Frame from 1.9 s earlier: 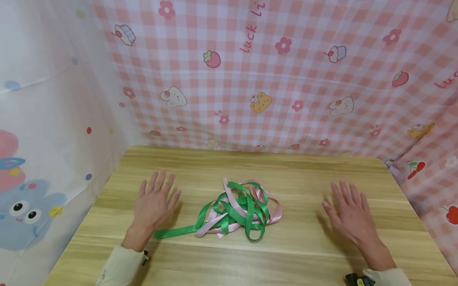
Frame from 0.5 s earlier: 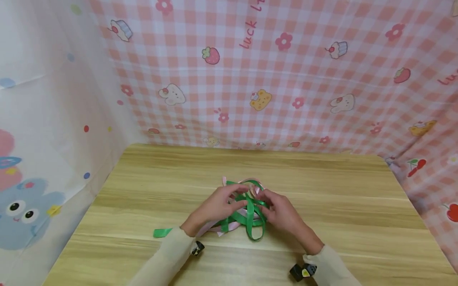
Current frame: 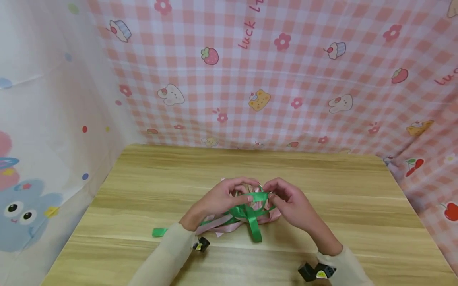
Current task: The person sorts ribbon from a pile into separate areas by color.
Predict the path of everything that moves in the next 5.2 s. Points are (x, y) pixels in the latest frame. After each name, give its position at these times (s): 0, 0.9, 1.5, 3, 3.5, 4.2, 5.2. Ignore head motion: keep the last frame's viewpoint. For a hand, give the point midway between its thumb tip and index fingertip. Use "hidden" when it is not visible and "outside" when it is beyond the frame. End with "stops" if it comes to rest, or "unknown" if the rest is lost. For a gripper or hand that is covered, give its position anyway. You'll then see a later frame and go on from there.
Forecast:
green satin ribbon: (259, 196) (253, 185) (254, 190) (247, 169) (246, 166) stops
left hand: (254, 190) (207, 179) (180, 182) (168, 160) (173, 160) (173, 160) (234, 173)
right hand: (264, 190) (299, 178) (326, 186) (324, 167) (317, 165) (318, 164) (254, 179)

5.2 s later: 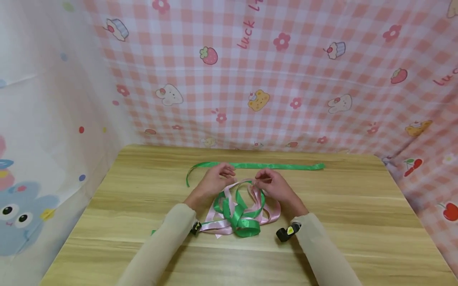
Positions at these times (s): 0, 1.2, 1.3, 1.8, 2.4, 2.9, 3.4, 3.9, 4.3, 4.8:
green satin ribbon: (228, 209) (228, 209) (228, 209) (228, 209) (248, 203) (250, 186) (242, 184) (244, 187) (247, 188) (246, 183)
left hand: (233, 174) (197, 168) (193, 167) (208, 165) (251, 199) (232, 176) (180, 176) (156, 173) (155, 175) (160, 172)
right hand: (253, 179) (268, 168) (268, 167) (251, 178) (252, 200) (271, 189) (303, 182) (328, 188) (337, 188) (332, 182)

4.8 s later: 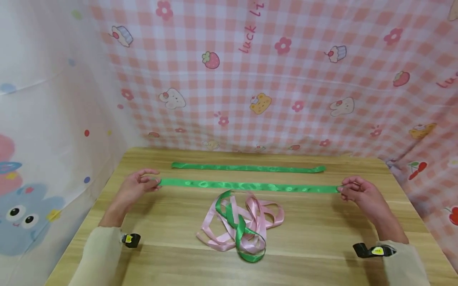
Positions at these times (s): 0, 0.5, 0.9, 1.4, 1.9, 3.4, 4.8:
green satin ribbon: (248, 186) (248, 178) (246, 174) stops
green satin ribbon: (240, 230) (240, 230) (240, 230) (240, 230) (240, 230) (246, 235) (254, 216)
left hand: (163, 174) (169, 168) (169, 167) (171, 167) (170, 166) (248, 217) (239, 202)
right hand: (335, 184) (325, 175) (320, 172) (320, 172) (320, 171) (253, 228) (264, 210)

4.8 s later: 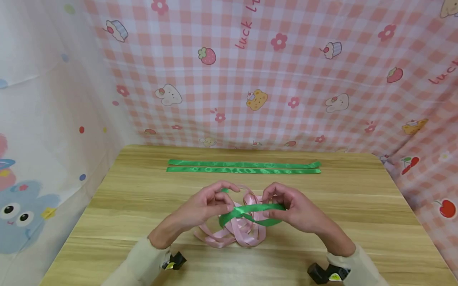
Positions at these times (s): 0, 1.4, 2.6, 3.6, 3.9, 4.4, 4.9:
green satin ribbon: (250, 209) (246, 192) (247, 184) (244, 176) stops
left hand: (236, 198) (187, 185) (164, 173) (167, 167) stops
right hand: (261, 206) (303, 188) (329, 177) (318, 173) stops

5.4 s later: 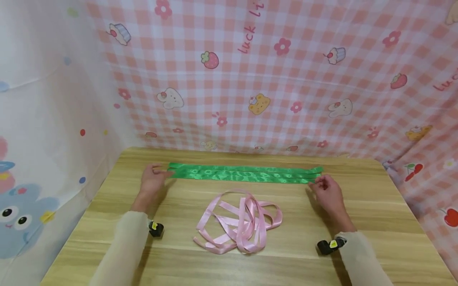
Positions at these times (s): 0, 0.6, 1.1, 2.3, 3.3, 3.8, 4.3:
pink satin ribbon: (235, 191) (235, 191) (240, 209) (249, 205) (247, 197) (247, 203) (248, 191)
left hand: (173, 167) (226, 190) (230, 205) (231, 189) (163, 184) (159, 190) (159, 180)
right hand: (307, 180) (249, 194) (252, 212) (269, 203) (327, 195) (333, 201) (335, 187)

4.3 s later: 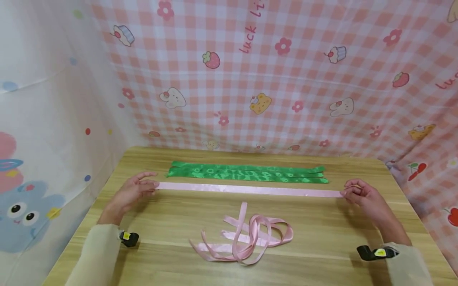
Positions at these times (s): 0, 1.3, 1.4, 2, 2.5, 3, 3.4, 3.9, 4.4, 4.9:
pink satin ribbon: (264, 222) (264, 222) (264, 222) (264, 222) (264, 222) (259, 224) (266, 222) (266, 209) (270, 199) (281, 210)
left hand: (162, 179) (164, 183) (163, 182) (168, 179) (243, 226) (250, 227) (254, 220) (241, 196) (228, 192) (259, 201)
right hand: (337, 186) (332, 190) (332, 190) (327, 187) (264, 212) (256, 217) (257, 216) (273, 204) (293, 192) (266, 200)

